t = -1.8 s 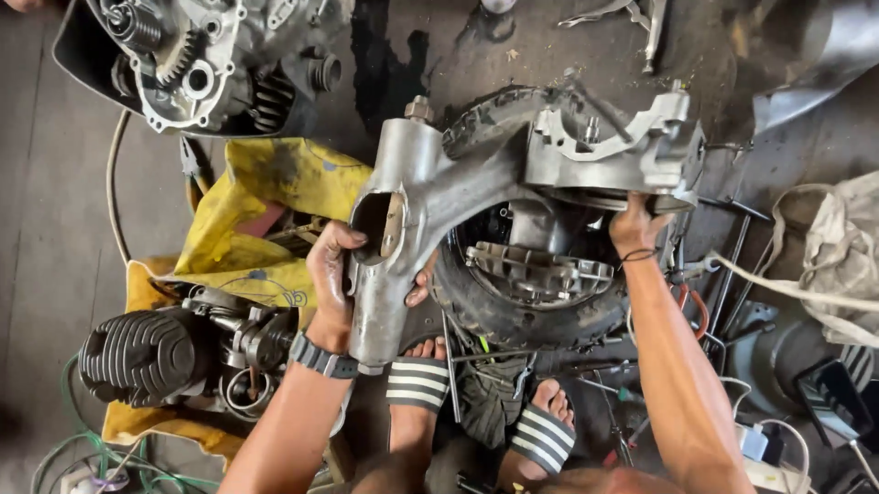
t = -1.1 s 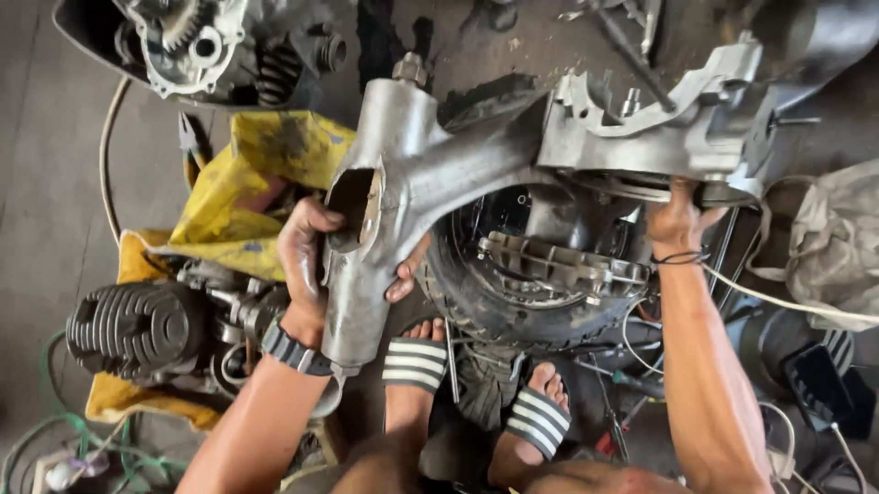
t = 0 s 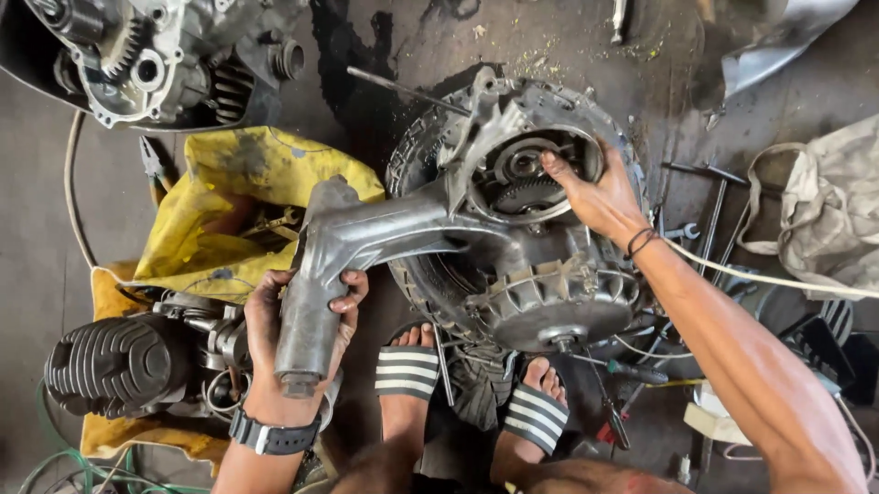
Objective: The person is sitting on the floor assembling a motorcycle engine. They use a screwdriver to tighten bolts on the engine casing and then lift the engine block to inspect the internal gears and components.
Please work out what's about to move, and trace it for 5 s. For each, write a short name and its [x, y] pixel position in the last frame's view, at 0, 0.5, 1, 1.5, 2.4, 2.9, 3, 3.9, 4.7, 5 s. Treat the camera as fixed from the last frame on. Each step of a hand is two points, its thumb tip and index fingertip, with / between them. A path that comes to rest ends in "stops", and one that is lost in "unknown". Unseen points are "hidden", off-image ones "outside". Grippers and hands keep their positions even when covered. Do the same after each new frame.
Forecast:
silver engine casing with swing arm: [488, 231] [479, 225] [482, 224] [479, 227] [473, 212] [473, 204] [473, 204] [490, 207] [485, 212] [486, 204]
left hand: [295, 272]/[332, 254] [294, 252]/[329, 244] [272, 232]/[289, 200] [363, 279]/[361, 264] [341, 263]/[340, 258] [341, 255]/[342, 253] [341, 255]/[343, 251] [345, 234]/[346, 235] [342, 241]/[340, 243] [345, 244]/[343, 245]
right hand: [545, 157]/[596, 144] [537, 119]/[557, 127] [530, 153]/[540, 140] [528, 170]/[565, 211] [593, 266]/[605, 234] [568, 257]/[582, 225] [581, 259]/[596, 228] [587, 295]/[625, 258] [553, 312]/[575, 302] [537, 312]/[567, 288]

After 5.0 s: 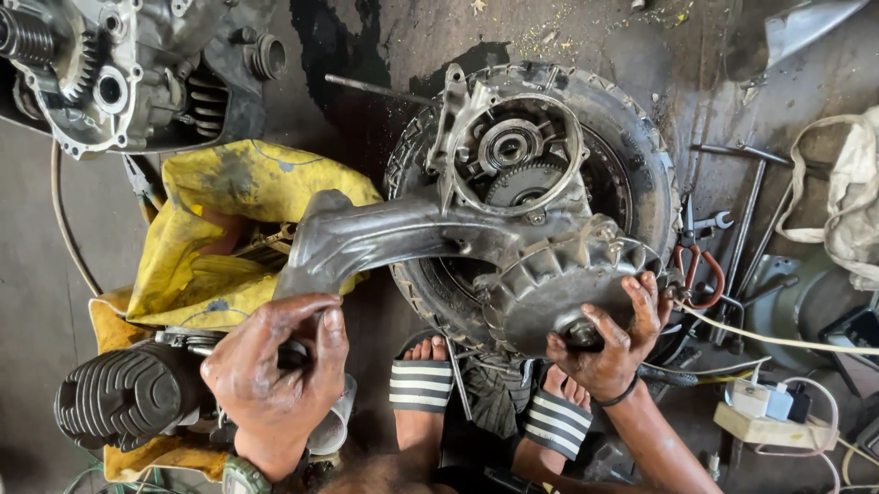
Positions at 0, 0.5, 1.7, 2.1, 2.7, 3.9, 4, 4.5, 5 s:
silver engine casing with swing arm: [492, 231] [484, 218] [488, 235] [485, 233] [482, 231] [483, 227] [481, 226] [481, 214] [489, 222]
left hand: [330, 308]/[330, 304] [328, 310]/[332, 305] [310, 414]/[324, 378] [314, 408]/[325, 375] [308, 396]/[321, 370] [307, 374]/[322, 360] [306, 366]/[323, 356] [317, 326]/[326, 316] [325, 308]/[327, 310]
right hand: [554, 336]/[587, 310] [558, 335]/[591, 311] [555, 358]/[579, 336] [553, 353]/[579, 331] [552, 352]/[571, 329] [552, 342]/[578, 327] [550, 344]/[575, 325] [553, 342]/[576, 320] [616, 219]/[596, 205]

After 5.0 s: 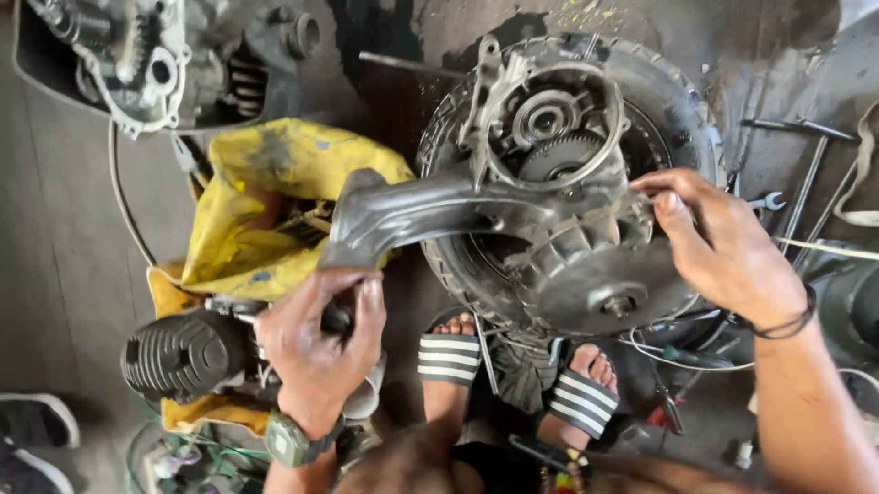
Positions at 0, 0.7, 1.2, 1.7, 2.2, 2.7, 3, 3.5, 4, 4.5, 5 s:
silver engine casing with swing arm: [522, 203] [550, 234] [564, 251] [557, 254] [556, 279] [554, 338] [542, 322] [543, 374] [553, 365] [578, 346] [576, 311]
left hand: [362, 283]/[364, 286] [369, 289]/[366, 298] [368, 289]/[366, 296] [374, 293]/[384, 301] [367, 305]/[380, 314] [365, 332]/[372, 326] [371, 335]/[372, 314] [356, 359]/[362, 348] [321, 374]/[348, 357] [344, 365]/[368, 358] [348, 355]/[371, 346]
right hand: [653, 202]/[631, 187] outside [717, 272]/[734, 252] [632, 335]/[726, 308] [615, 334]/[640, 324] [589, 379]/[656, 345] [585, 358]/[624, 336] unknown

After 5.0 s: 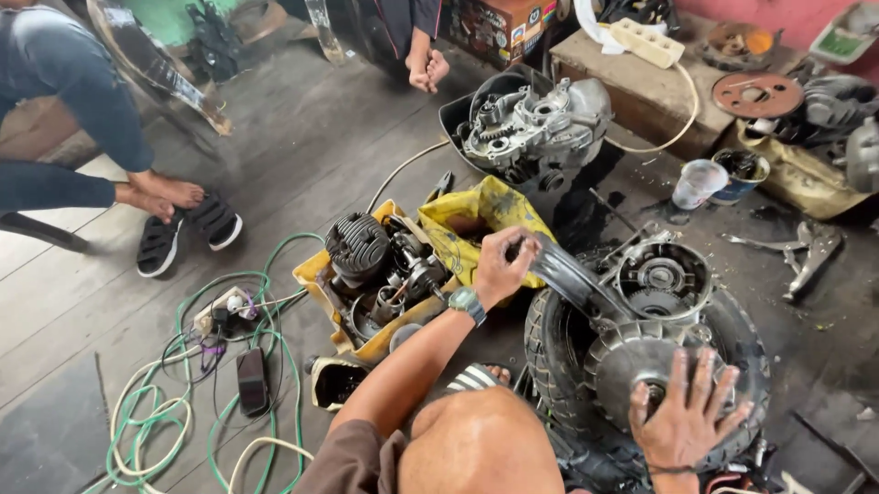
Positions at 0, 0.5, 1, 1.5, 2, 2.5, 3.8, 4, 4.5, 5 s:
silver engine casing with swing arm: [643, 324] [635, 325] [616, 313] [620, 309] [631, 312] [631, 312] [624, 312] stops
left hand: [534, 238]/[542, 247] [532, 247]/[539, 252] [515, 256]/[525, 252] [524, 258]/[530, 256] [533, 251]/[537, 256] [534, 248]/[539, 255] [681, 208]/[676, 204] [647, 171]/[646, 173] [637, 164]/[633, 167] [637, 165]/[629, 168]
right hand: [638, 383]/[700, 346] [640, 384]/[675, 352] [635, 386]/[674, 359] [642, 385]/[674, 362] [620, 412]/[670, 407] [617, 420]/[662, 412] unknown

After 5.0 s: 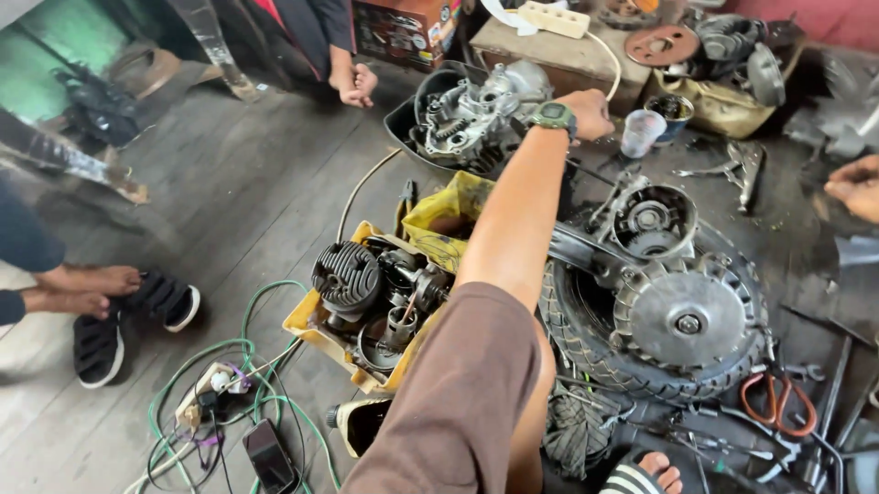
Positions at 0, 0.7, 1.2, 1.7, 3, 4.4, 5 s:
silver engine casing with swing arm: [639, 268] [639, 268] [639, 268] [627, 265] [645, 289] [634, 326] [628, 344]
left hand: [612, 128]/[603, 132] [602, 133]/[584, 140] [622, 165]/[607, 144] [712, 172]/[659, 182] [666, 206]/[634, 186] [617, 271]/[595, 267] [617, 270]/[588, 271]
right hand: [817, 175]/[824, 169] [819, 193]/[825, 187] [749, 211]/[784, 205] [688, 281]/[697, 285] [685, 326]/[713, 327] [668, 410]/[683, 387] [675, 421]/[680, 393]

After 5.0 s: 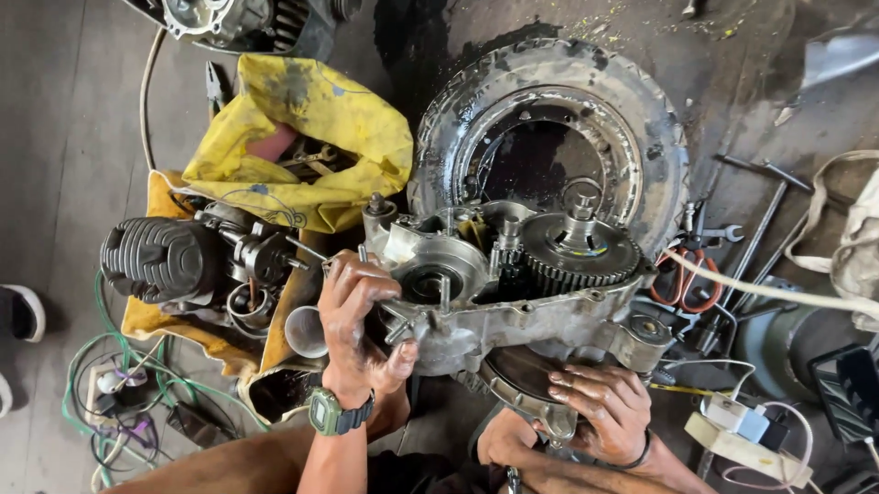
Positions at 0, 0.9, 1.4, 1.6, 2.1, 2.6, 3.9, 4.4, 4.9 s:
silver engine casing with swing arm: [501, 318] [505, 316] [526, 320] [521, 315] [500, 273] [506, 304] [510, 273] [512, 289] [513, 262]
left hand: [412, 343]/[399, 299] [409, 346]/[400, 302] [414, 357]/[403, 310] [405, 368]/[402, 312] [342, 347]/[328, 314] [311, 277]/[368, 226] [314, 266]/[341, 262] [349, 254]/[374, 259] [348, 245]/[372, 253]
right hand: [543, 425]/[554, 383] [649, 401]/[639, 399] [716, 269]/[678, 223] [647, 236]/[603, 208] [611, 217]/[589, 187] [620, 242]/[595, 206] [643, 202]/[605, 198] [627, 215]/[593, 215] [632, 181]/[606, 171]

